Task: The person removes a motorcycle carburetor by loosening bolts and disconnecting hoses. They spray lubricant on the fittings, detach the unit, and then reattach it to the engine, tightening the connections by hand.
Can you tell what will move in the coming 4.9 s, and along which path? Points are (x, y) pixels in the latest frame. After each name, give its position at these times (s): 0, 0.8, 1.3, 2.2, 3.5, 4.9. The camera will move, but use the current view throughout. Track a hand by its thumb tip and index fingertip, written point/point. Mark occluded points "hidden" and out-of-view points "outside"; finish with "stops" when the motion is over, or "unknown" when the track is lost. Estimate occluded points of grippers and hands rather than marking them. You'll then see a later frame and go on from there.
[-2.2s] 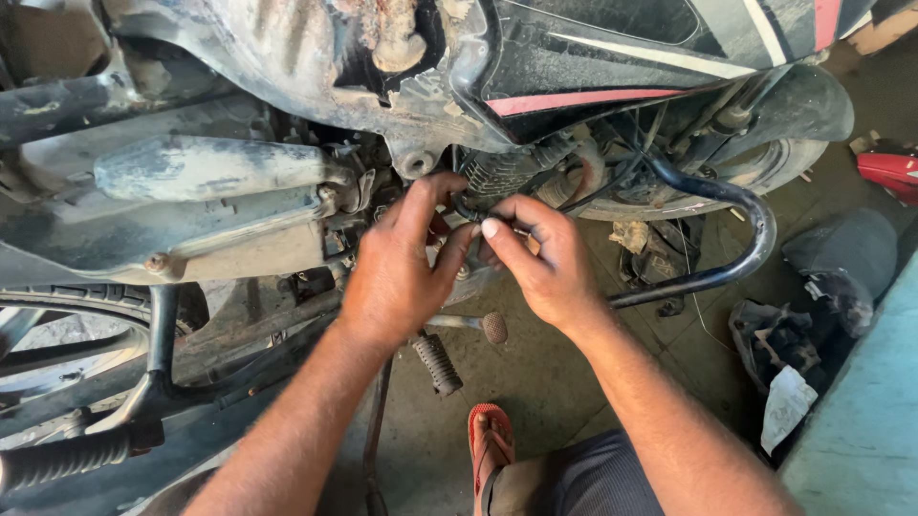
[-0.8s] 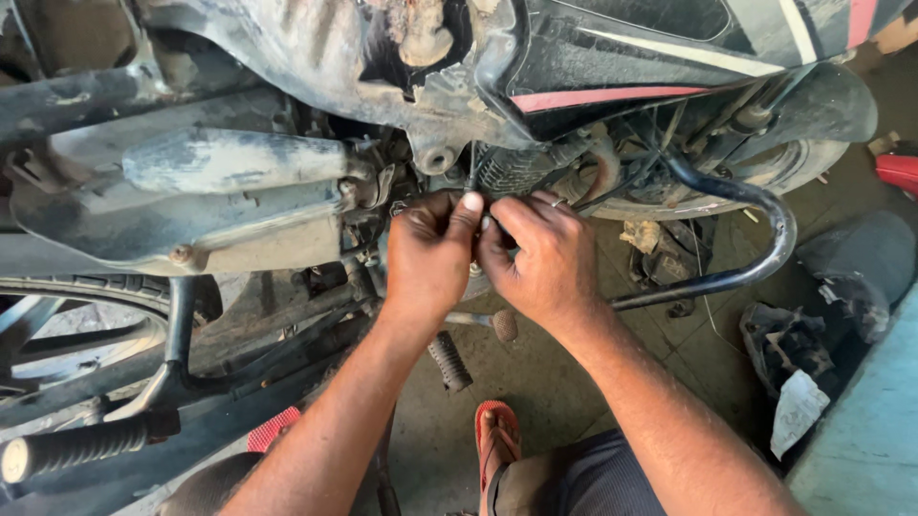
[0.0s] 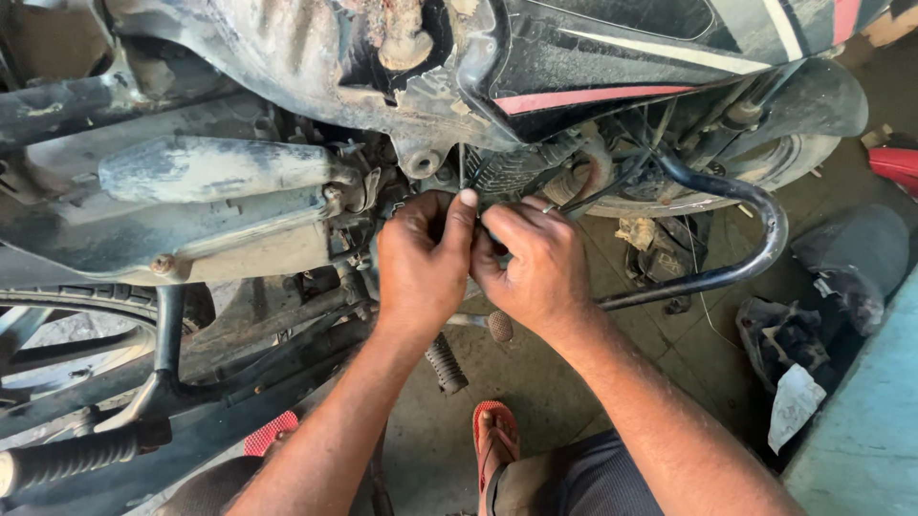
black hose with metal end fitting: (475, 211) (469, 211) (471, 214) (472, 210) (448, 210) (481, 221)
left hand: (468, 201)/(467, 229) (453, 191)/(480, 199) (458, 185)/(484, 208) (458, 191)/(480, 206) (463, 220)/(464, 200) (461, 243)/(465, 208)
right hand: (482, 236)/(499, 241) (483, 226)/(477, 229) (484, 234)/(486, 214) (499, 224)/(481, 235) (480, 248)/(493, 237) (502, 232)/(503, 231)

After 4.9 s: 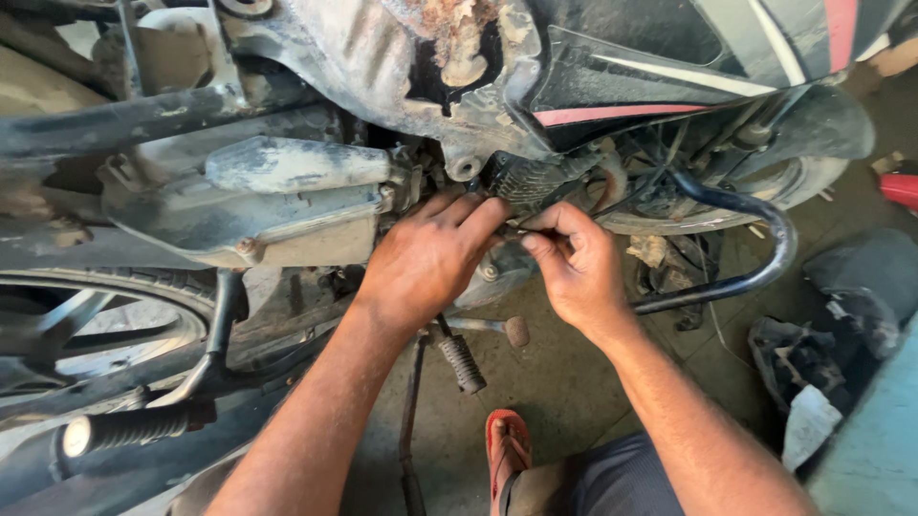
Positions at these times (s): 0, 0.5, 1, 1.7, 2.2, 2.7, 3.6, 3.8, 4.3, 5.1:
black hose with metal end fitting: (508, 226) hidden hidden hidden hidden (460, 223) stops
left hand: (489, 245)/(494, 213) (508, 228)/(513, 213) (496, 245)/(525, 204) unknown

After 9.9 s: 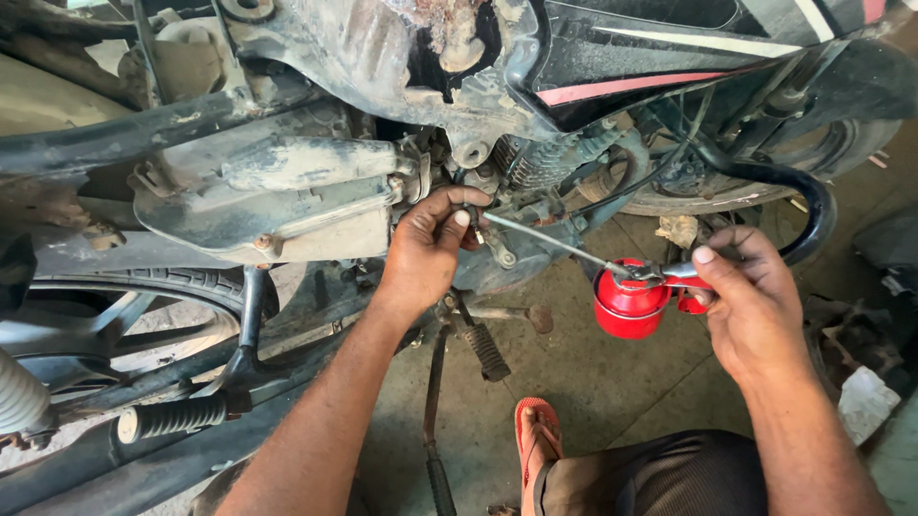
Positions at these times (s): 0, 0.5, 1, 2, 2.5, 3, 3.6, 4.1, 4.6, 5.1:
left hand: (469, 217)/(486, 203) (472, 218)/(465, 201) (460, 213)/(477, 200) (471, 212)/(466, 214) (466, 214)/(476, 207) (463, 219)/(479, 204) (468, 221)/(480, 205) (466, 222)/(480, 207) (475, 225)/(489, 210) (482, 228)/(481, 211)
right hand: (706, 256)/(715, 243) (721, 254)/(728, 242) (714, 255)/(723, 241) (708, 258)/(720, 243) (713, 256)/(725, 242) (711, 254)/(724, 240) (698, 248)/(711, 236) (703, 248)/(717, 235) (718, 245)/(731, 234) (717, 249)/(730, 237)

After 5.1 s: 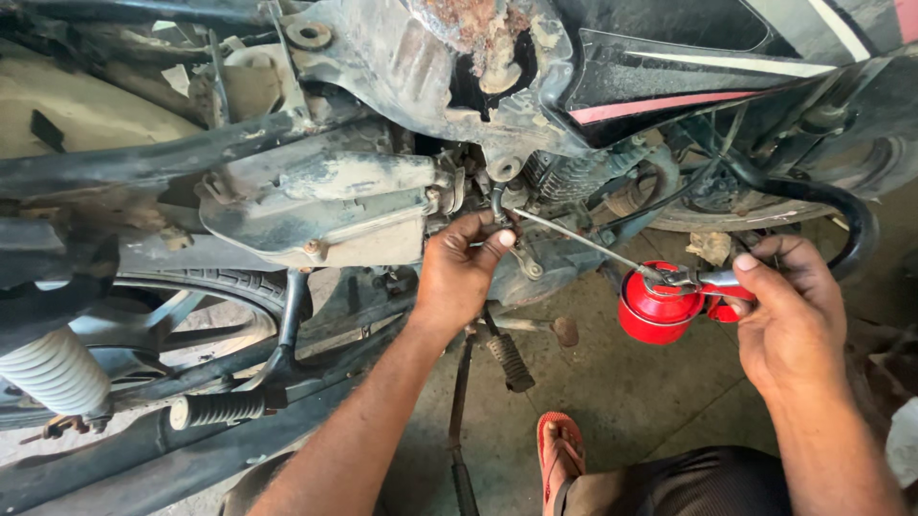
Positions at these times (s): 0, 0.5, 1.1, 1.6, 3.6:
red oil can with long spout: (660, 302) (658, 304) (656, 305) (660, 304) (651, 444)
left hand: (511, 240)/(510, 223) (523, 235)/(501, 232) (522, 234)/(501, 227) (513, 238)/(510, 223) (428, 259)/(431, 262)
right hand: (749, 265)/(764, 254) (746, 269)/(762, 264) (733, 271)/(755, 267) (749, 266)/(764, 251) (697, 426)/(696, 435)

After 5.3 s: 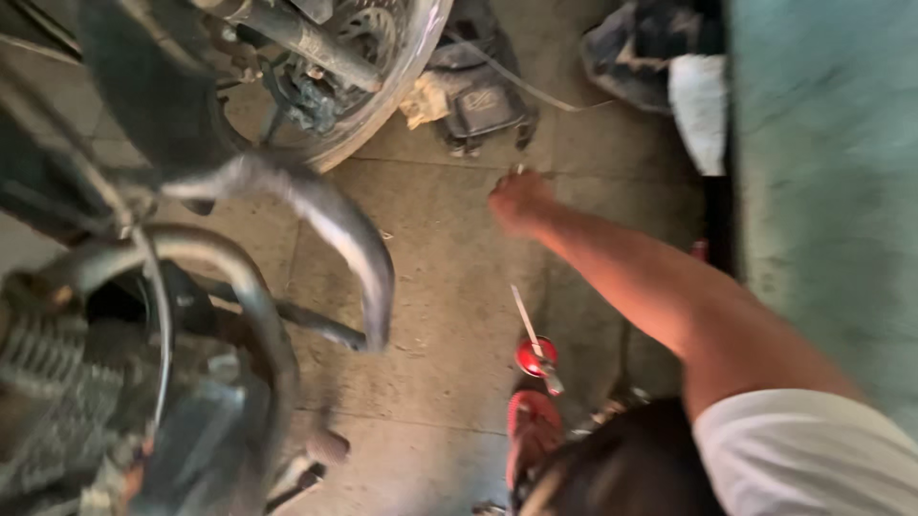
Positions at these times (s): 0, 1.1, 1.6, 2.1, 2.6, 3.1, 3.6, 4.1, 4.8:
red oil can with long spout: (536, 357) (536, 357) (536, 357) (536, 357) (504, 342) (401, 380) (401, 398) stops
dirty off-white rag: (425, 100) (428, 104) (624, 319) (594, 320) (556, 323) (484, 373) (472, 385) stops
right hand: (505, 213)/(501, 199) (425, 99)/(425, 83) (622, 272)/(624, 252) (510, 371)/(511, 359) (482, 387)/(482, 380) (380, 430)/(377, 417) (370, 446)/(371, 425) (370, 440)/(377, 423) (370, 441)/(374, 417)

